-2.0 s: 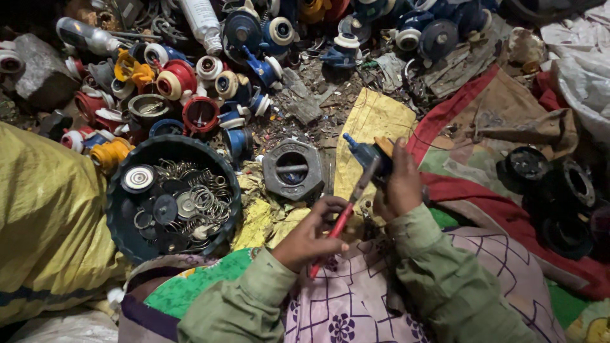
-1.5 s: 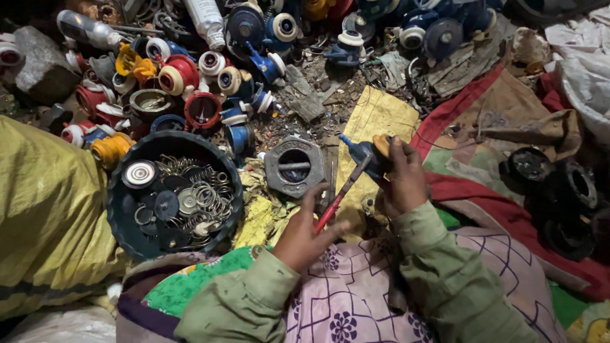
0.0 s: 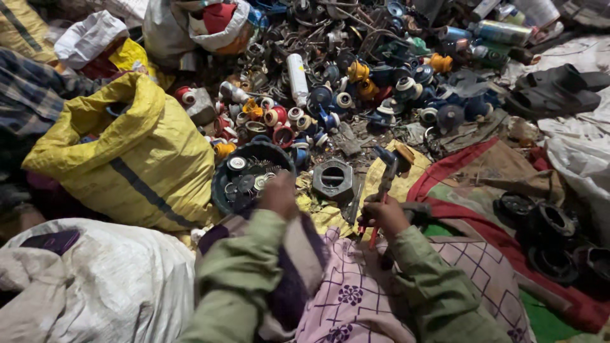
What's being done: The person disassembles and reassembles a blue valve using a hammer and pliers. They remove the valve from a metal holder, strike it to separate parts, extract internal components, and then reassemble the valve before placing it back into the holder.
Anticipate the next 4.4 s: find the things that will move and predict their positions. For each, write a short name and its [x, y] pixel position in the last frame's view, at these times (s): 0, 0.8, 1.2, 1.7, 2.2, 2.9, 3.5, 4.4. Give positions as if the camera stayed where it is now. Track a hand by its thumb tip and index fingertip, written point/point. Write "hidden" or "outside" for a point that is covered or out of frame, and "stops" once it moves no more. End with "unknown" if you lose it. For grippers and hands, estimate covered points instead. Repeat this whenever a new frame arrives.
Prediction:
blue valve body: [393, 160] [401, 157] [403, 161] [369, 179] [358, 187] [332, 171] stops
red-handled pliers: [382, 193] [385, 192] [387, 192] [367, 211] [353, 215] [323, 201] [317, 182] [324, 188]
left hand: [287, 188]/[289, 186] [345, 235]/[325, 214] [352, 249]/[338, 231] [323, 208]/[323, 209] [356, 251]/[360, 248] [335, 226]/[333, 214] [317, 195]/[312, 200] [329, 201]/[318, 198]
right hand: [365, 205]/[366, 205] [369, 201]/[368, 199] [371, 202]/[371, 198] [356, 221]/[357, 225] [343, 215]/[344, 214] [345, 215]/[352, 217] [351, 216]/[360, 214] [404, 211]/[399, 214]

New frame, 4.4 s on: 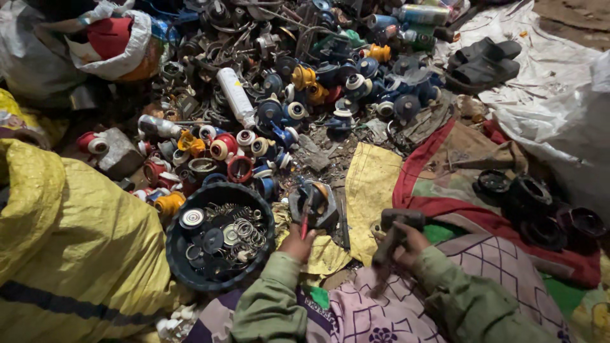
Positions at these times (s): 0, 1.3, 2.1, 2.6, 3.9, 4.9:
steel hammer: [393, 238] [379, 192] [337, 198] [329, 163] [339, 180] [373, 137]
left hand: [314, 232]/[299, 230] [313, 231]/[309, 229] stops
right hand: [396, 223]/[391, 227] [379, 234]/[381, 221] [348, 222]/[362, 229] [335, 193]/[343, 198] [354, 204]/[360, 223] [376, 173]/[374, 189]

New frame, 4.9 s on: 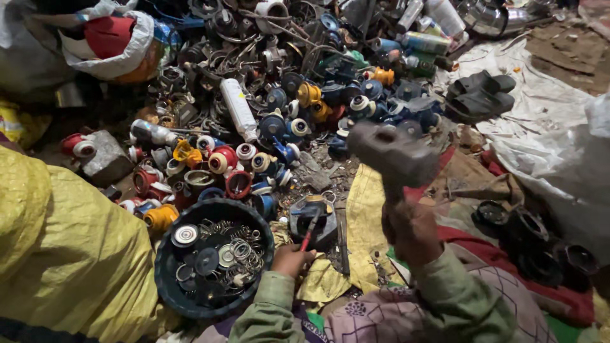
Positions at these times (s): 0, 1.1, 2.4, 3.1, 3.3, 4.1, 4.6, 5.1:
blue valve body: [312, 212] [313, 209] [313, 228] [324, 239] [317, 240] stops
red-handled pliers: [309, 233] [307, 236] [292, 249] [305, 268] [299, 268] stops
steel hammer: [393, 167] [412, 161] [391, 244] [393, 246] [393, 246] [372, 201] [331, 232] [381, 177]
small brass valve insert: hidden hidden [314, 214] [324, 227] [319, 227] [317, 224] [318, 226] [319, 229]
left hand: [314, 254]/[310, 255] [313, 254]/[309, 255] [295, 270]/[293, 277] [309, 286]/[307, 292] [302, 283]/[301, 287] [303, 275]/[296, 292] [296, 279]/[289, 289] [299, 280]/[294, 293]
right hand: [393, 205]/[389, 221] [372, 198]/[373, 200] [377, 248]/[383, 253] [379, 246]/[387, 253] [379, 246]/[388, 253] [377, 255]/[387, 247] [353, 273]/[353, 254] [377, 236]/[382, 225]

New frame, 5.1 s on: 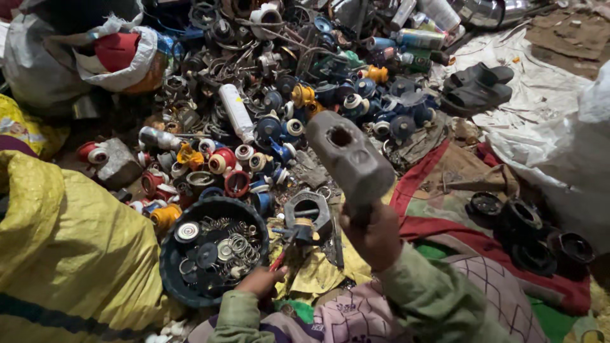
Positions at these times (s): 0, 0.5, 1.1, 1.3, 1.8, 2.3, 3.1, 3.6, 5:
blue valve body: [302, 232] [290, 229] [302, 234] [298, 234] [292, 237] [279, 246] [274, 245] stops
red-handled pliers: [282, 255] [281, 252] [291, 262] [286, 263] [283, 263] [275, 270] [275, 266] [276, 268] [281, 260]
steel hammer: [353, 170] [343, 212] [371, 240] [374, 243] [377, 241] [378, 240] [375, 246] stops
left hand: [285, 270]/[280, 283] [286, 269]/[273, 276] [288, 290]/[274, 265] [284, 287]/[272, 258] [285, 286]/[270, 259] [283, 290]/[265, 271] [285, 285]/[266, 278] [286, 284]/[269, 279] [289, 275]/[276, 275]
right hand: [345, 224]/[349, 213] [355, 257]/[358, 251] [355, 251]/[360, 252] [357, 251]/[363, 253] [358, 249]/[365, 252] [349, 253]/[349, 229] [331, 237]/[339, 231] [335, 239]/[341, 234] [306, 219]/[303, 208]

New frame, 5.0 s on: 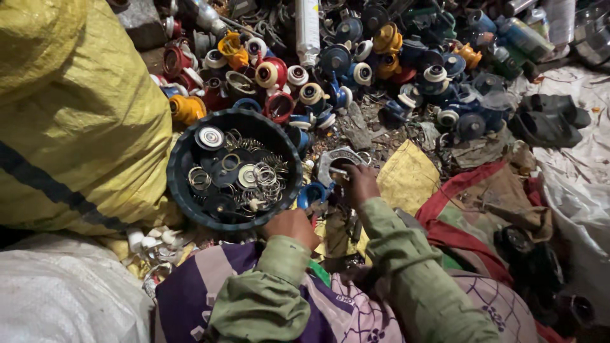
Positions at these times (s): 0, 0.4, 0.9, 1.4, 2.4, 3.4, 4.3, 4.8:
blue valve body: [313, 196] [311, 196] [318, 199] [317, 198] [322, 193] [333, 205] [325, 201] [402, 203]
red-handled pliers: [315, 216] [315, 218] [316, 222] [314, 219] [311, 214] [310, 226] [314, 239] [371, 249]
small brass valve insert: hidden [358, 167] [349, 211] [345, 212] hidden hidden hidden hidden
left hand: [319, 235]/[303, 228] [317, 223]/[302, 227] [323, 241]/[303, 228] [322, 241]/[303, 223] [314, 236]/[295, 209] [315, 251]/[296, 222] [326, 243]/[329, 235] [367, 283]/[371, 247]
right hand: [343, 181]/[345, 169] [364, 172]/[362, 172] [342, 216]/[353, 205] [335, 219]/[349, 209] outside [381, 242]/[382, 233] [382, 234]/[381, 233] [425, 219]/[400, 209]

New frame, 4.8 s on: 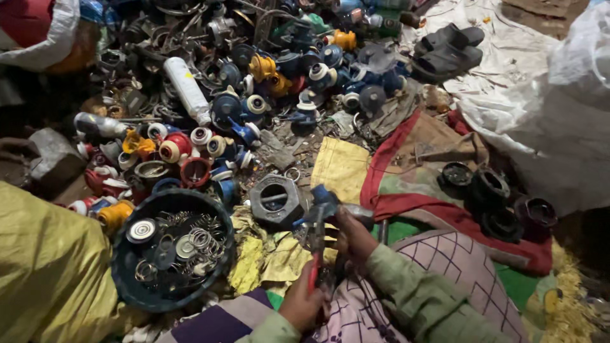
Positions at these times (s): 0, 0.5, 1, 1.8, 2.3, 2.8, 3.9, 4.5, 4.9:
blue valve body: [322, 204] [335, 203] [363, 196] [344, 225] [338, 226] [282, 225] [285, 225] [288, 224] hidden
red-handled pliers: [315, 257] [323, 259] [316, 262] [312, 263] [311, 264] [263, 259] [271, 256] [273, 253] [276, 255]
steel hammer: [356, 218] [356, 218] [356, 218] [356, 218] [356, 218] [356, 218] [346, 228] [345, 220] [293, 225]
left hand: [324, 290]/[316, 255] [322, 302]/[340, 261] [310, 307]/[323, 258] [311, 296]/[309, 255] [321, 293]/[299, 288] [265, 284]/[250, 277] [274, 276]/[258, 277] [275, 268]/[261, 272] [276, 269]/[263, 274]
right hand: [342, 209]/[326, 209] [341, 214]/[338, 216] [395, 185]/[357, 181] [356, 197]/[328, 215] [353, 204]/[327, 218] [337, 215]/[332, 220] [339, 225]/[343, 229] [343, 239]/[344, 222] [315, 244]/[309, 215]

